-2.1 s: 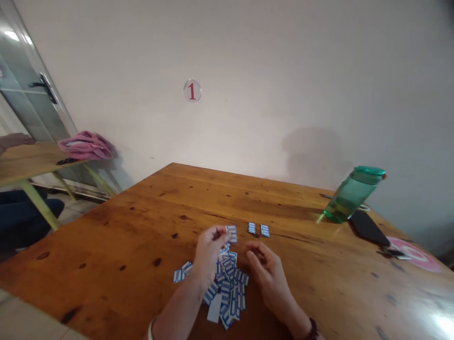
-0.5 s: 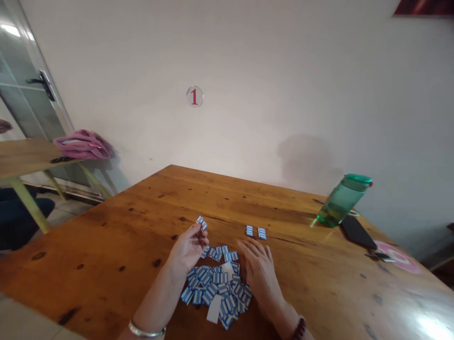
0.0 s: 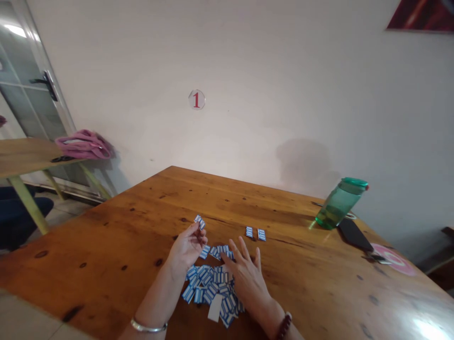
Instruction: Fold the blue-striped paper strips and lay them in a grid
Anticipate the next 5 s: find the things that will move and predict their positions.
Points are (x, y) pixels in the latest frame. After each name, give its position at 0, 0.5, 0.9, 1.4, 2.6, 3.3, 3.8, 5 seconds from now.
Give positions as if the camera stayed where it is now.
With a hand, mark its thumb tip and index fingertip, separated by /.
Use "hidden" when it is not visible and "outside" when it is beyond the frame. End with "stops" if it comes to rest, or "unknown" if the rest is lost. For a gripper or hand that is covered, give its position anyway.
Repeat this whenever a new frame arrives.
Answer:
small stack of blue-striped paper strips: (200, 222) (198, 223) (202, 224) (203, 225) (203, 224) (232, 248) stops
blue-striped paper strip: (216, 252) (219, 250) (216, 250) (220, 244) (219, 247) (236, 249) (236, 250) hidden
left hand: (199, 225)/(199, 225) (198, 226)/(199, 225) (201, 227)/(202, 227) (202, 227)/(201, 228) (202, 228)/(202, 227) (236, 248)/(228, 249) stops
right hand: (243, 273)/(221, 254) (224, 251)/(223, 249) (222, 250)/(217, 246) (224, 246)/(221, 243) (226, 241)/(220, 241) (238, 246)/(235, 247) (236, 245)/(237, 250) (234, 247)/(236, 255)

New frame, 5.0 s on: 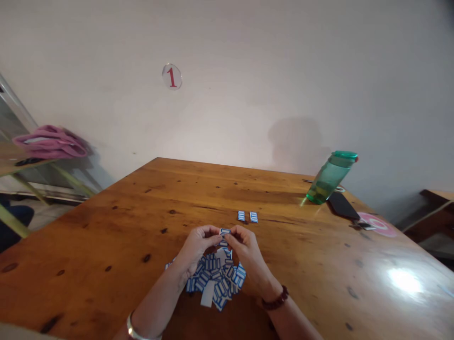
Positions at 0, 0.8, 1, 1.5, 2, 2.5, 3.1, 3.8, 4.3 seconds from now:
small stack of blue-striped paper strips: (225, 234) (178, 209) (175, 208) (171, 207) (166, 207) (161, 208) (164, 207) (167, 207) (170, 207)
left hand: (226, 237)/(221, 236) (178, 214)/(177, 213) (175, 214)/(174, 212) (172, 213)/(172, 211) (169, 211)/(167, 210) (165, 209)/(162, 209) (169, 209)/(166, 209) (171, 210)/(168, 209) (175, 210)/(172, 210)
right hand: (224, 234)/(227, 241) (218, 264)/(199, 262) (219, 264)/(202, 261) (196, 281)/(189, 265) (194, 276)/(193, 258) (190, 279)/(189, 260) (197, 251)/(198, 251) (199, 251)/(195, 248) (199, 251)/(194, 248)

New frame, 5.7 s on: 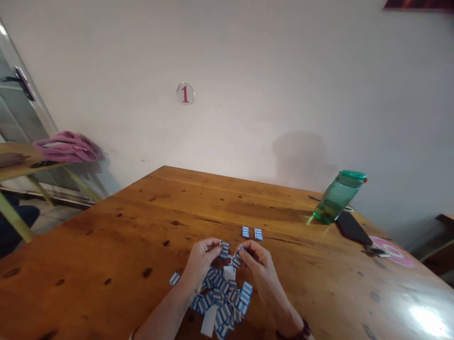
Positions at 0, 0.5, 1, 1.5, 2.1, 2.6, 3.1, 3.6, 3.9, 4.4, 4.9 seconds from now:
small stack of blue-striped paper strips: (224, 249) (226, 250) (231, 250) (229, 251) (229, 252) (229, 252) (229, 253) (230, 254) stops
left hand: (227, 247)/(226, 248) (227, 246)/(224, 248) (232, 250)/(231, 253) (232, 252)/(231, 252) (234, 251)/(233, 254) (233, 251)/(232, 254) (233, 250)/(232, 255) stops

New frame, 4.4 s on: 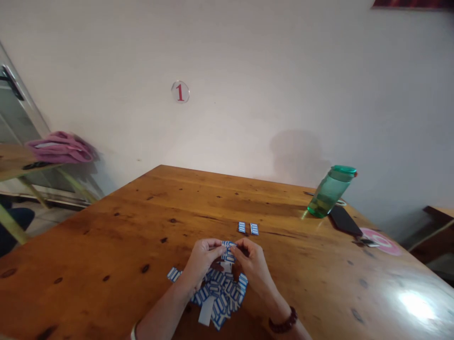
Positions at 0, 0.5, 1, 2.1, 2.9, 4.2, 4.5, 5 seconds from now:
left hand: (229, 248)/(229, 252) (229, 246)/(229, 251) (230, 245)/(228, 253) (229, 246)/(226, 251) (228, 244)/(223, 250) (231, 246)/(229, 254) (231, 245)/(229, 254) (228, 245)/(226, 238)
right hand: (230, 246)/(233, 253) (230, 247)/(233, 255) (230, 247)/(234, 254) (232, 246)/(232, 253) (232, 246)/(233, 251) (233, 243)/(234, 252) (233, 244)/(234, 246) (239, 241)/(240, 248)

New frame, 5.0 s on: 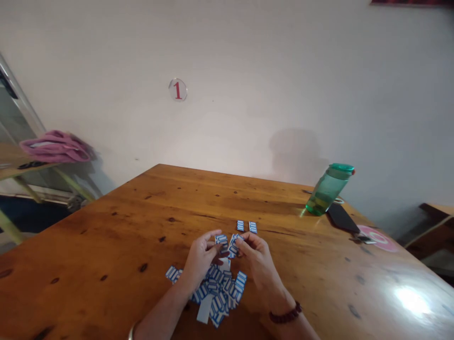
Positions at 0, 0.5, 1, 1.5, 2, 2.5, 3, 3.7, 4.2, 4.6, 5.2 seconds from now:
small stack of blue-striped paper strips: (221, 242) (224, 246) (226, 247) (227, 246) (226, 246) (226, 247) (227, 246) (168, 216) stops
left hand: (226, 243)/(225, 236) (229, 246)/(226, 249) (228, 244)/(229, 250) (230, 245)/(231, 251) (229, 244)/(229, 251) (230, 244)/(227, 253) (231, 250)/(228, 251) (172, 217)/(168, 220) (173, 218)/(170, 220) stops
right hand: (237, 239)/(238, 246) (231, 242)/(234, 249) (230, 243)/(232, 249) (230, 242)/(232, 248) (229, 243)/(231, 249) (226, 247)/(229, 250) (229, 245)/(234, 250) (200, 282)/(192, 263) (201, 279)/(194, 267) (207, 284)/(192, 271) (196, 283)/(191, 266)

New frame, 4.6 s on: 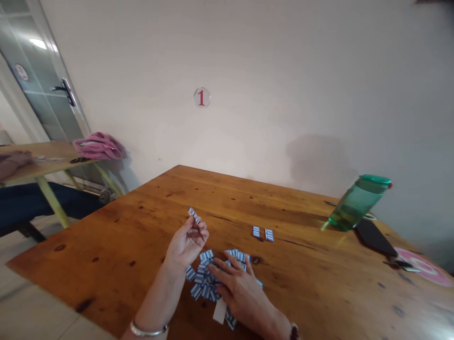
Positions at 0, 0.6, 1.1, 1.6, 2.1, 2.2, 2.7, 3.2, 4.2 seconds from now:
small stack of blue-striped paper strips: (194, 215) (193, 215) (176, 211) (169, 211) (171, 210) (172, 211) (178, 211) (189, 214) (234, 239)
left hand: (196, 217)/(193, 217) (196, 217)/(194, 217) (181, 212)/(178, 213) (175, 211)/(171, 211) (176, 210)/(173, 212) (177, 210)/(173, 212) (184, 212)/(180, 212) (192, 215)/(189, 215) (238, 239)/(238, 240)
right hand: (223, 285)/(209, 269) (213, 282)/(208, 264) (208, 271)/(204, 273) (187, 261)/(185, 257) (210, 250)/(206, 251) (217, 258)/(214, 263) (216, 280)/(212, 273) (217, 280)/(211, 280) (251, 237)/(247, 244)

